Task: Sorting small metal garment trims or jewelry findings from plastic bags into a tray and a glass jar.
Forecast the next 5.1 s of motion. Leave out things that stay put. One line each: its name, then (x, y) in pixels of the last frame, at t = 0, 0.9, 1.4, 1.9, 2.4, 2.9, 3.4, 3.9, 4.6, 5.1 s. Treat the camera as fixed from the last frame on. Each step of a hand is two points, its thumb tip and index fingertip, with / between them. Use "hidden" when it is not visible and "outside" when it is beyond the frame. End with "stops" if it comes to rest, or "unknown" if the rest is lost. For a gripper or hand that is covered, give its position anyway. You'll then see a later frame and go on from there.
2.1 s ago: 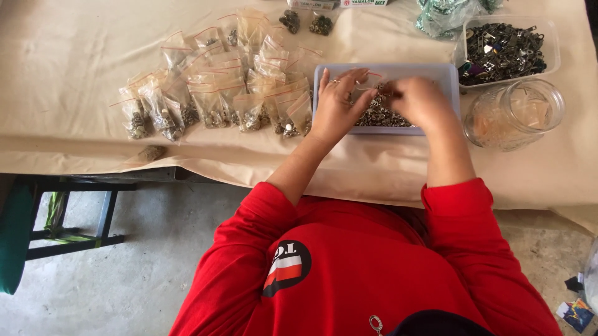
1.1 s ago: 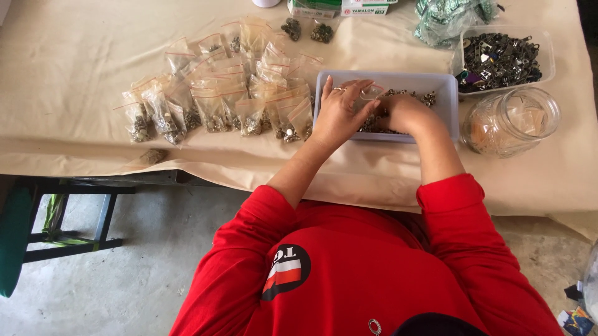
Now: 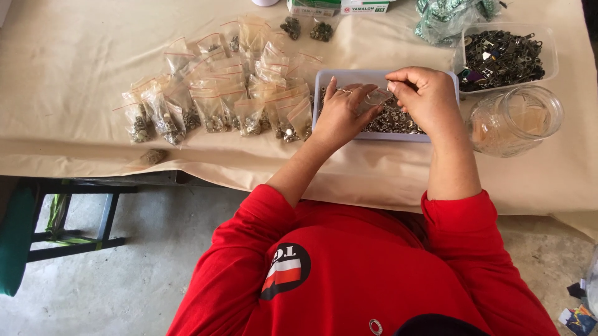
pinch of small silver metal snaps: hidden hidden hidden hidden hidden hidden (386, 102) (396, 86) (392, 87) (389, 88)
right hand: (394, 86)/(388, 78) (394, 88)/(387, 79) (395, 85)/(388, 81) (396, 86)/(388, 80) (388, 88)/(384, 84) (387, 126)/(389, 112) (387, 106)/(386, 103) (400, 91)/(401, 83) (396, 88)/(397, 81) (393, 92)/(392, 80)

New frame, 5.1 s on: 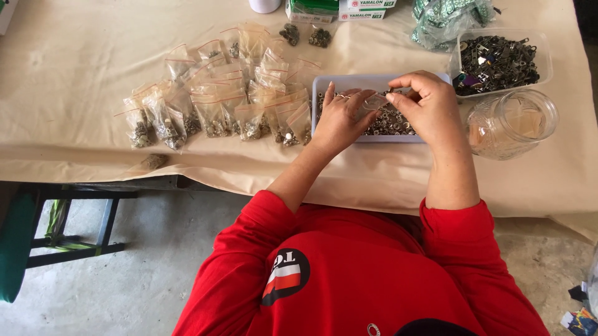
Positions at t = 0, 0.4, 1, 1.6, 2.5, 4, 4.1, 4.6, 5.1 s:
small clear zip bag: (373, 103) (373, 103) (372, 101) (373, 103) (374, 103) (388, 115) (385, 123) (338, 197) (207, 140)
left hand: (375, 114)/(373, 92) (376, 113)/(373, 91) (377, 112)/(371, 90) (377, 113)/(374, 91) (377, 114)/(372, 94) (395, 139)/(401, 92) (383, 148)/(392, 123) (351, 205)/(354, 197) (217, 141)/(226, 139)
right hand: (391, 95)/(390, 85) (391, 97)/(388, 86) (373, 120)/(375, 114) (403, 91)/(402, 87) (411, 84)/(407, 76) (399, 109)/(400, 104) (394, 111)/(399, 108) (352, 184)/(355, 180) (373, 202)/(369, 188)

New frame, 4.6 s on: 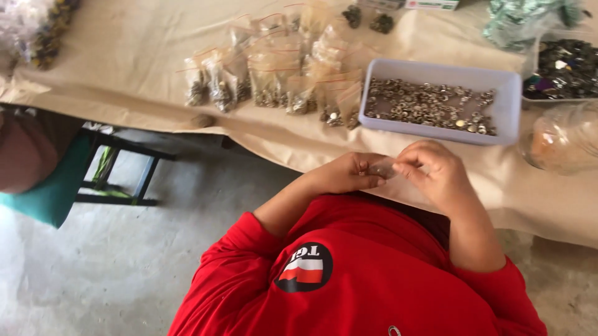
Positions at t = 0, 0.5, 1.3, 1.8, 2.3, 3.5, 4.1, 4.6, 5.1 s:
small clear zip bag: (381, 169) (260, 98) (248, 84) stops
small clear zip bag: hidden hidden hidden hidden hidden (575, 132) (475, 139) (435, 160) (420, 161)
left hand: (388, 185)/(393, 178) (265, 104)/(274, 103) (273, 112)/(245, 91) (280, 97)/(253, 80) (291, 106)/(263, 87) (338, 141)/(339, 112) (415, 167)/(423, 123) (422, 160)/(428, 157) (420, 158)/(412, 157)
right hand: (394, 164)/(397, 161) (412, 187)/(410, 172) (433, 198)/(429, 189) (439, 204)/(435, 195) outside (575, 134)/(575, 122) (501, 131)/(515, 115) (442, 162)/(458, 141) (426, 168)/(432, 157)

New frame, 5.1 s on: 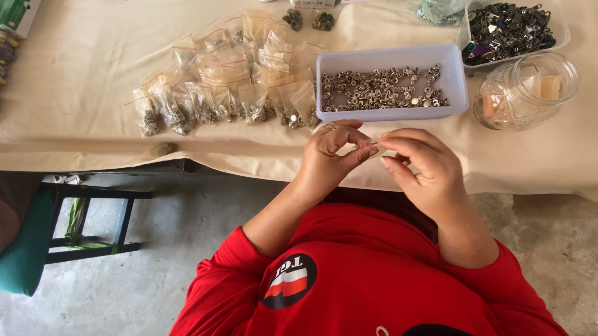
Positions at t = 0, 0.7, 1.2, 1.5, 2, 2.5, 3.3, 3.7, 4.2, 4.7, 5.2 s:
small clear zip bag: (374, 147) (371, 172) (377, 181) (365, 199) (363, 195) (357, 186) (344, 173) (346, 51) (372, 70) (376, 71) (378, 72)
left hand: (374, 146)/(367, 146) (370, 169)/(370, 166) (372, 181)/(382, 173) (364, 211)/(382, 190) (366, 216)/(382, 194) (360, 200)/(373, 180) (352, 185)/(362, 159) (359, 62)/(347, 34) (383, 85)/(373, 51) (381, 88)/(371, 59) (384, 90)/(375, 59)
right hand: (381, 153)/(382, 141) (375, 176)/(372, 167) (376, 186)/(384, 195) (365, 207)/(379, 213) (369, 208)/(370, 213) (381, 179)/(367, 167) (381, 73)/(388, 101) (389, 67)/(390, 82) (391, 94)/(386, 91) (395, 56)/(401, 51) (391, 58)/(394, 51)

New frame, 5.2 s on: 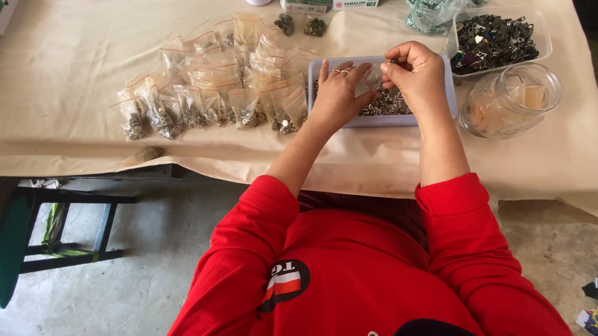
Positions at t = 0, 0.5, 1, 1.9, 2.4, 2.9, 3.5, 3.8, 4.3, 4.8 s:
pinch of small silver metal snaps: hidden hidden hidden hidden (376, 85) (390, 63) (383, 63) (378, 64) stops
right hand: (384, 65)/(387, 58) (385, 64)/(386, 56) (379, 69)/(378, 56) (377, 104)/(382, 100) (379, 88)/(380, 90) (390, 65)/(389, 65) (384, 65)/(380, 60) (382, 66)/(377, 61) (380, 67)/(374, 62) (381, 65)/(377, 58)

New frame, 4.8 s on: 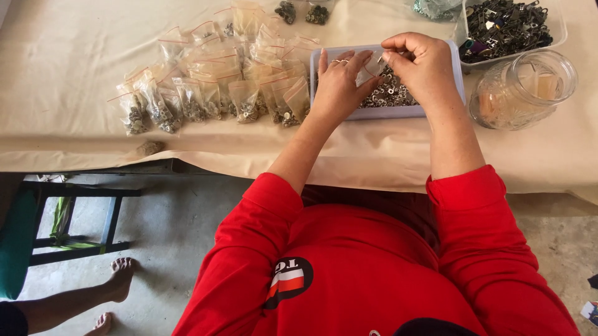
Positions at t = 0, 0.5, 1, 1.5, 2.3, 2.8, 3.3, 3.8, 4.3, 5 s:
pinch of small silver metal snaps: hidden hidden (394, 67) (383, 51) (389, 47) hidden hidden hidden hidden hidden
pinch of small silver metal snaps: hidden hidden hidden hidden hidden hidden hidden (397, 64) (401, 53) (381, 59)
left hand: (381, 81)/(369, 53) (378, 77)/(368, 52) (380, 79)/(369, 52) (380, 80)/(369, 52) (380, 80)/(371, 53) (380, 73)/(366, 48) (375, 70)/(363, 46) (379, 76)/(367, 50) stops
right hand: (388, 54)/(383, 47) (388, 89)/(386, 78) (391, 70)/(392, 71) (386, 52)/(387, 53) (392, 49)/(391, 50) (391, 56)/(385, 52) (373, 97)/(377, 99) (397, 67)/(396, 67) (403, 54)/(400, 52) (383, 62)/(380, 56)

